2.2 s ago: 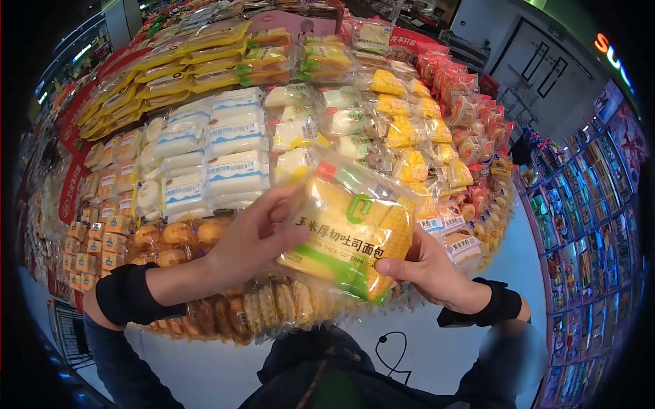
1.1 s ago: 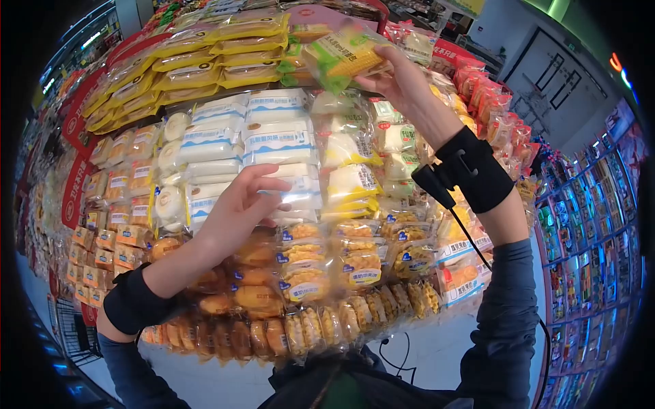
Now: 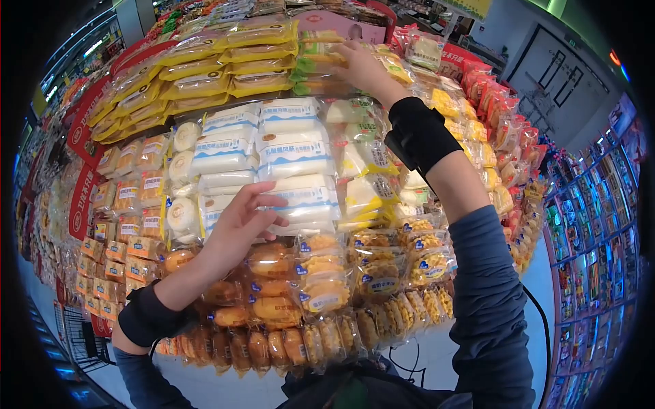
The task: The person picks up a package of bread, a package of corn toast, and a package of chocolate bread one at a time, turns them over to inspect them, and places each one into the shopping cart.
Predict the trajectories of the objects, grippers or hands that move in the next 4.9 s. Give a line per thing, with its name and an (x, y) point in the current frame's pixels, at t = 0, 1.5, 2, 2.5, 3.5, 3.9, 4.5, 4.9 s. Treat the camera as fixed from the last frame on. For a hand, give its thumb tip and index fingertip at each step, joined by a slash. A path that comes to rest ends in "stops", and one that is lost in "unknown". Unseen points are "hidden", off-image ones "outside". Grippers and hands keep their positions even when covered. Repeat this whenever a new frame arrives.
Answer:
left hand: (271, 211)/(275, 187) (273, 261)/(282, 229) unknown
right hand: (333, 67)/(333, 48) (319, 188)/(299, 172) unknown

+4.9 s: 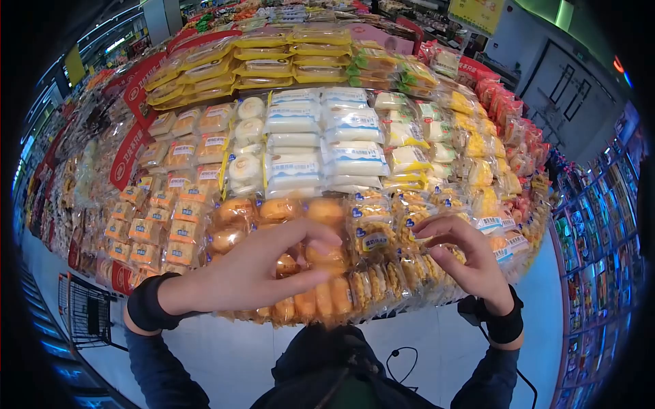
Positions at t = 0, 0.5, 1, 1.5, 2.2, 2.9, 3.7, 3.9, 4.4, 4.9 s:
left hand: (319, 279)/(335, 242) (309, 323)/(312, 293) (289, 387)/(286, 374) outside outside (114, 389)/(115, 386) (80, 351)/(81, 349) (75, 346)/(76, 344) (66, 340)/(66, 338) (50, 319)/(51, 318)
right hand: (432, 251)/(425, 235) (428, 304)/(422, 287) (395, 390)/(391, 384) outside/(318, 407) outside/(175, 408) (114, 351)/(115, 351) (83, 323)/(84, 323) (78, 323)/(79, 323) (63, 307)/(64, 308) (56, 286)/(56, 287)

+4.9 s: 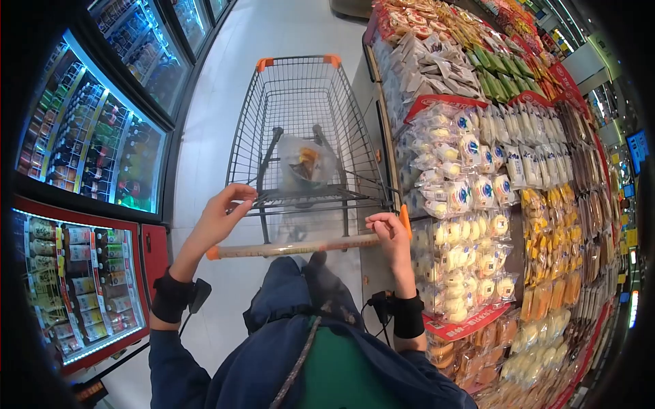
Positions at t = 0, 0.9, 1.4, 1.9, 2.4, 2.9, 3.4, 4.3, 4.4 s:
small white Horsh bread packet: hidden hidden hidden hidden (312, 159) (350, 147) (410, 222) (409, 233) (408, 233)
left hand: (249, 203)/(253, 192) (306, 158)/(307, 152) (312, 159)/(314, 153) (315, 162)/(314, 157) (320, 162)/(319, 160) (329, 138)/(329, 137) (382, 209)/(382, 209) (384, 205)/(379, 201) (384, 208)/(379, 204)
right hand: (375, 223)/(371, 219) (358, 192)/(354, 188) (361, 193)/(356, 186) (366, 193)/(362, 185) (369, 194)/(367, 184) (398, 219)/(395, 210) (431, 231)/(429, 213) (446, 239)/(429, 222) (446, 239)/(428, 222)

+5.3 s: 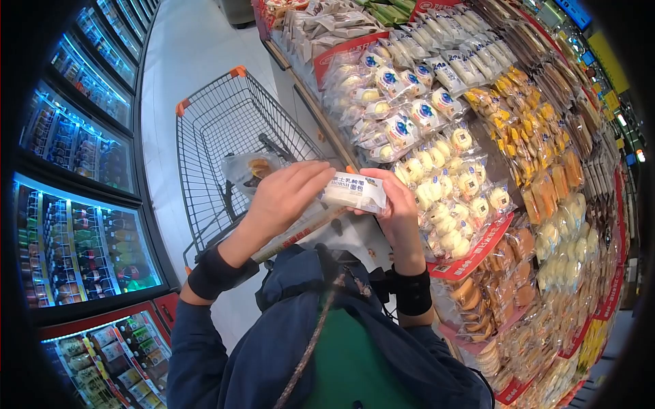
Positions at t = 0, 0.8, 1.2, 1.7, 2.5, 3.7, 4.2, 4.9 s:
small white Horsh bread packet: (350, 191) (325, 169) (328, 196) (329, 200) (460, 31) (492, 34) (498, 34) (498, 34)
left hand: (312, 196)/(329, 170) (311, 194)/(319, 176) (296, 200)/(313, 178) (292, 190)/(319, 177) (310, 135)/(321, 106) (341, 143)/(350, 118) (321, 147)/(328, 121) (263, 171)/(268, 142)
right hand: (386, 179)/(362, 172) (384, 176)/(360, 174) (356, 175)/(334, 176) (319, 209)/(320, 183) (459, 48)/(469, 43) (492, 40)/(495, 37) (508, 28)/(511, 24) (328, 78)/(324, 55)

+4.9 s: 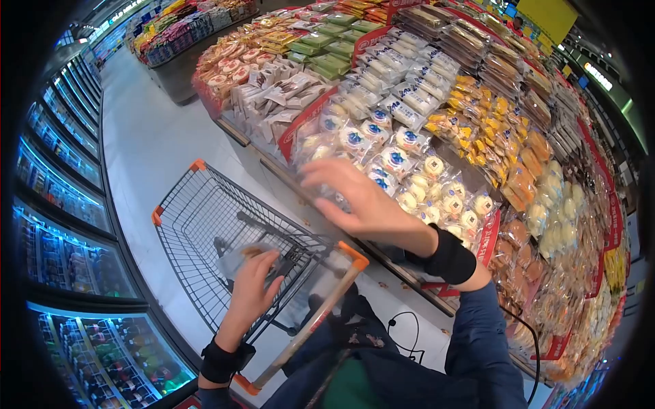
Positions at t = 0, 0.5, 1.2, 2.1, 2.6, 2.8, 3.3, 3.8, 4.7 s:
golden bun in clear wrapper: (253, 252) (253, 252) (253, 252) (253, 252) hidden hidden hidden (261, 262) (253, 263)
left hand: (281, 278)/(276, 254) (285, 294)/(280, 272) (268, 337)/(258, 326) (241, 272)/(237, 265) (250, 254)/(250, 250) (255, 252)/(255, 247) (253, 252)/(252, 247) (254, 253)/(254, 250) (257, 276)/(247, 263)
right hand: (322, 201)/(312, 182) (351, 269)/(346, 257) (355, 300)/(348, 291) (300, 271)/(291, 263) (285, 261)/(276, 252) (281, 264)/(275, 256) (282, 270)/(275, 260) (291, 276)/(283, 266) (361, 296)/(354, 287)

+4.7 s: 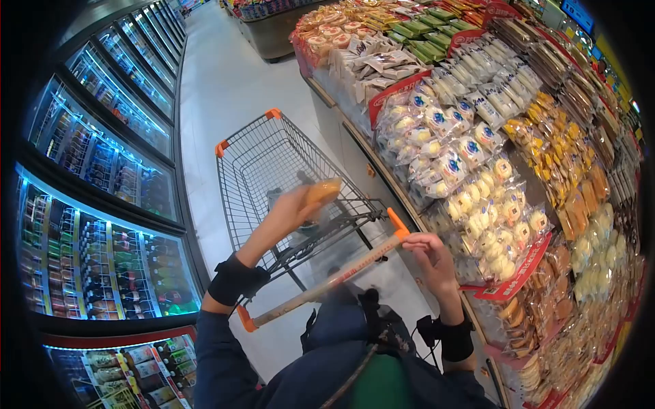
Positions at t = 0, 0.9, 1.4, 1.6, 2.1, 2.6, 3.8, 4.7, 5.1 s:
golden bun in clear wrapper: (318, 195) (424, 298) (412, 310) (409, 315) (421, 331) (396, 365) outside outside outside
left hand: (319, 207)/(312, 194) (407, 324)/(417, 281) (388, 331)/(401, 299) (383, 334)/(394, 303) (389, 360)/(403, 326) (388, 375)/(401, 355) outside outside outside
right hand: (413, 252)/(409, 240) (438, 315)/(456, 288) (426, 332)/(441, 305) (423, 340)/(439, 315) (453, 336)/(446, 305) (419, 373)/(398, 345) outside outside outside

